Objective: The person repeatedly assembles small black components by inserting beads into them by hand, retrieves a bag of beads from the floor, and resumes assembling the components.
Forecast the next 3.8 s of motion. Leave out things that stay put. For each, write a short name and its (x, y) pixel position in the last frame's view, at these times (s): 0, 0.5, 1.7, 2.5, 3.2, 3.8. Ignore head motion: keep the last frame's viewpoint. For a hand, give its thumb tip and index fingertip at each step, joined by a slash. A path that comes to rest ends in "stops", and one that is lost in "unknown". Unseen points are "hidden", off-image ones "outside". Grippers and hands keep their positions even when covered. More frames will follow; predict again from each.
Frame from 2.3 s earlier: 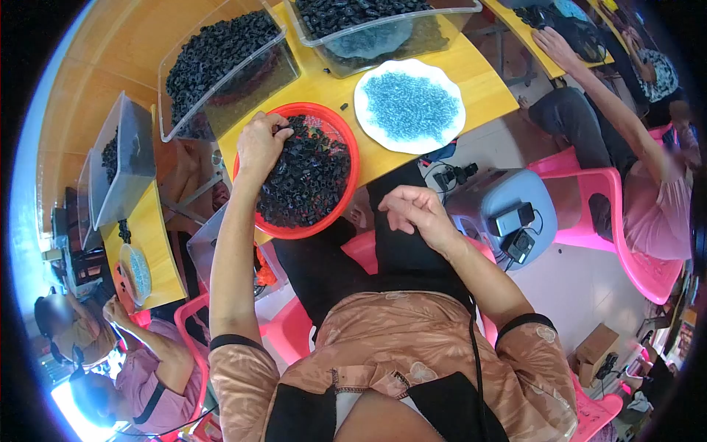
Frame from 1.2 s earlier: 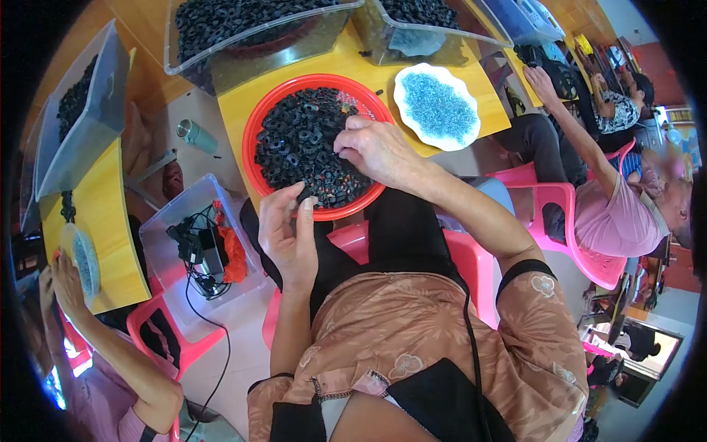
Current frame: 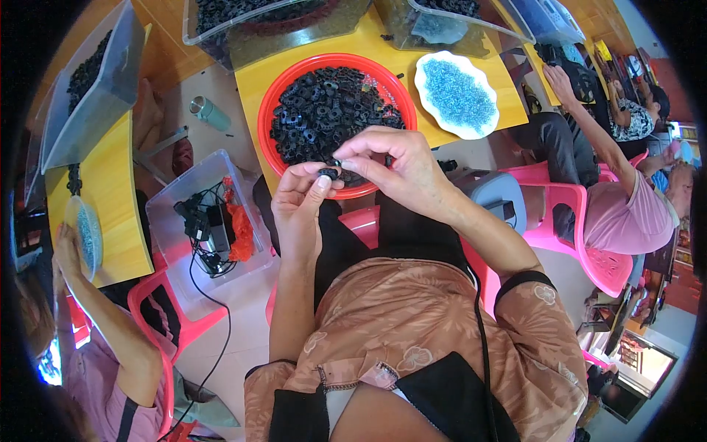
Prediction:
black plastic ring component: (328, 173) (341, 179) (340, 180) (342, 179) (342, 178) (349, 181)
small black plastic insert: hidden hidden hidden (357, 138) (356, 157) (356, 174)
left hand: (325, 181)/(321, 166) (338, 182)/(335, 171) (334, 183)/(332, 173) (337, 182)/(336, 170) (339, 179)/(338, 169) (345, 183)/(341, 174)
right hand: (351, 161)/(344, 155) (362, 180)/(358, 162) (378, 124)/(376, 117) (363, 141)/(356, 135) (362, 161)/(349, 155) (366, 175)/(359, 167)

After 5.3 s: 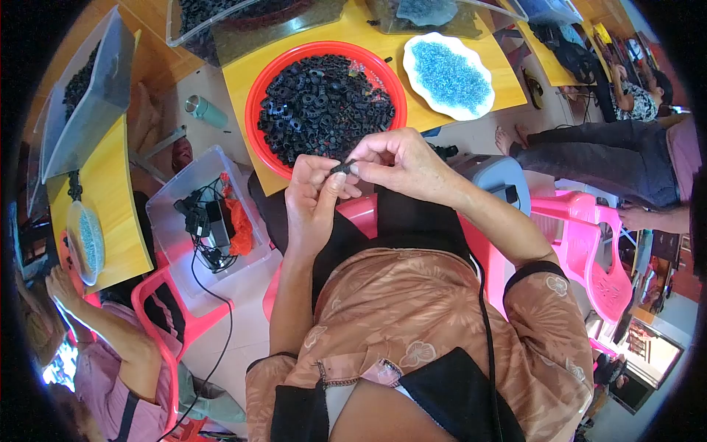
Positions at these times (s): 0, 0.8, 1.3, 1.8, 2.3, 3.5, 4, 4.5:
black plastic ring component: (339, 169) (347, 186) (354, 174) (332, 171) (327, 176) hidden hidden hidden
left hand: (339, 173)/(336, 167) (346, 188)/(339, 182) (350, 176)/(346, 166) (330, 176)/(329, 158) (322, 180)/(331, 162) (331, 174)/(336, 145) (318, 165)/(324, 146) (317, 164)/(326, 148)
right hand: (358, 169)/(357, 170) (361, 184)/(362, 187) (370, 160)/(370, 173) (343, 150)/(361, 189) (326, 152)/(327, 184) (408, 57)/(410, 93) (353, 9)/(360, 21) (318, 76)/(314, 69)

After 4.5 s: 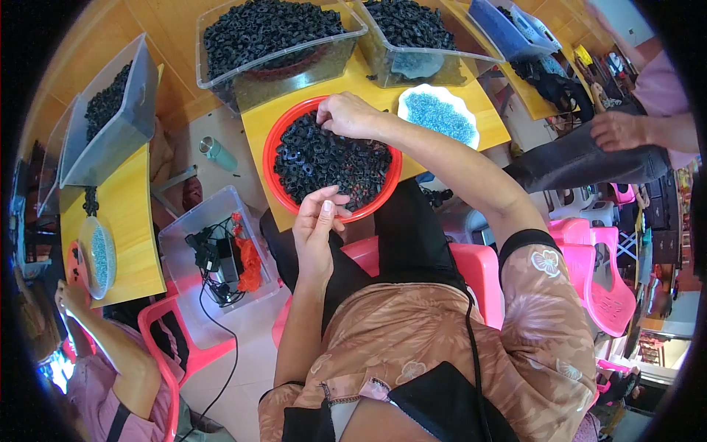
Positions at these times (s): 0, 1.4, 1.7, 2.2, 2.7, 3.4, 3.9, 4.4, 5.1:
black plastic ring component: hidden (332, 199) (332, 199) (337, 200) (346, 205) (353, 209) (342, 202) stops
small black plastic insert: hidden hidden hidden hidden hidden hidden hidden (358, 130) (350, 197)
left hand: (328, 202)/(335, 188) (331, 201)/(333, 194) (331, 202)/(334, 194) (337, 203)/(337, 192) (343, 207)/(342, 198) (349, 211)/(351, 202) (339, 206)/(340, 194) stops
right hand: (326, 127)/(322, 120) (379, 135)/(378, 135) (376, 138)/(374, 137) (363, 182)/(358, 178) (360, 204)/(358, 200) (371, 211)/(371, 206) (381, 129)/(379, 126) (363, 132)/(362, 128) (361, 202)/(358, 196)

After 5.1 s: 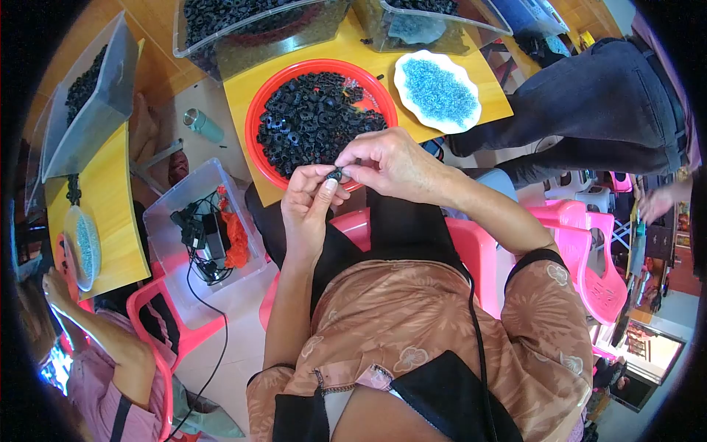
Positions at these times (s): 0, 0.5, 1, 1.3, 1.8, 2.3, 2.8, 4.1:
black plastic ring component: (334, 176) (337, 178) (344, 182) (341, 178) (346, 179) stops
left hand: (333, 180)/(331, 168) (335, 181)/(334, 171) (344, 183)/(344, 178) (340, 181)/(338, 176) (345, 184)/(343, 178) (349, 187)/(347, 183) (348, 186)/(345, 174) (347, 188)/(346, 180)
right hand: (351, 175)/(349, 167) (354, 176)/(341, 162) (357, 174)/(344, 161) (352, 172)/(343, 164) (359, 177)/(353, 176) (360, 182)/(359, 184) (363, 173)/(360, 180) (359, 176)/(362, 197)

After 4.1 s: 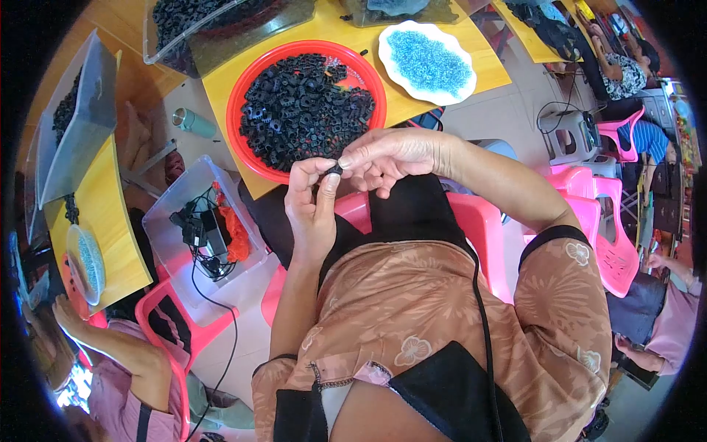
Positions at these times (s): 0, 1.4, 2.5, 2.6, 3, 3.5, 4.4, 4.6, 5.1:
small bead insert: hidden hidden hidden hidden hidden hidden (331, 69) (335, 74) (339, 90)
left hand: (333, 174)/(330, 165) (321, 170)/(325, 160) (295, 164)/(292, 152) (292, 164)/(287, 152) (282, 161)/(283, 151) (289, 161)/(291, 153) (289, 160)/(293, 153) (302, 150)/(305, 144) (332, 94)/(334, 101)
right hand: (343, 160)/(349, 182) (323, 152)/(355, 177) (257, 119)/(256, 105) (260, 118)/(262, 104) (298, 174)/(290, 160) (339, 57)/(337, 56) (341, 73)/(345, 68) (347, 81)/(350, 74) (351, 95)/(357, 86)

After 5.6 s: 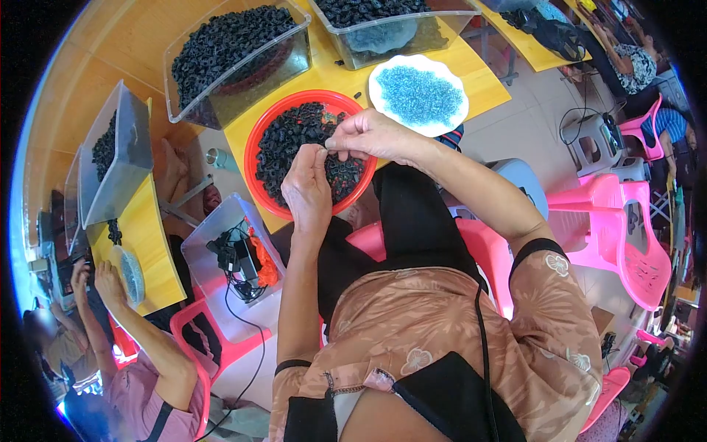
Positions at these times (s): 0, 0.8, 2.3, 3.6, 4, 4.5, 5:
small black plastic insert: hidden hidden hidden (311, 195) (317, 198) (324, 198) (324, 200)
left hand: (320, 151)/(320, 157) (310, 172)/(313, 163) (309, 217)/(311, 208) (309, 207)/(306, 197) (315, 207)/(312, 198) (319, 207)/(317, 200) (326, 210)/(323, 203)
right hand: (329, 147)/(332, 153) (336, 149)/(341, 148) (348, 123)/(349, 118) (316, 195)/(313, 191) (325, 199)/(323, 197) (332, 200)/(334, 198) (331, 203)/(335, 204)

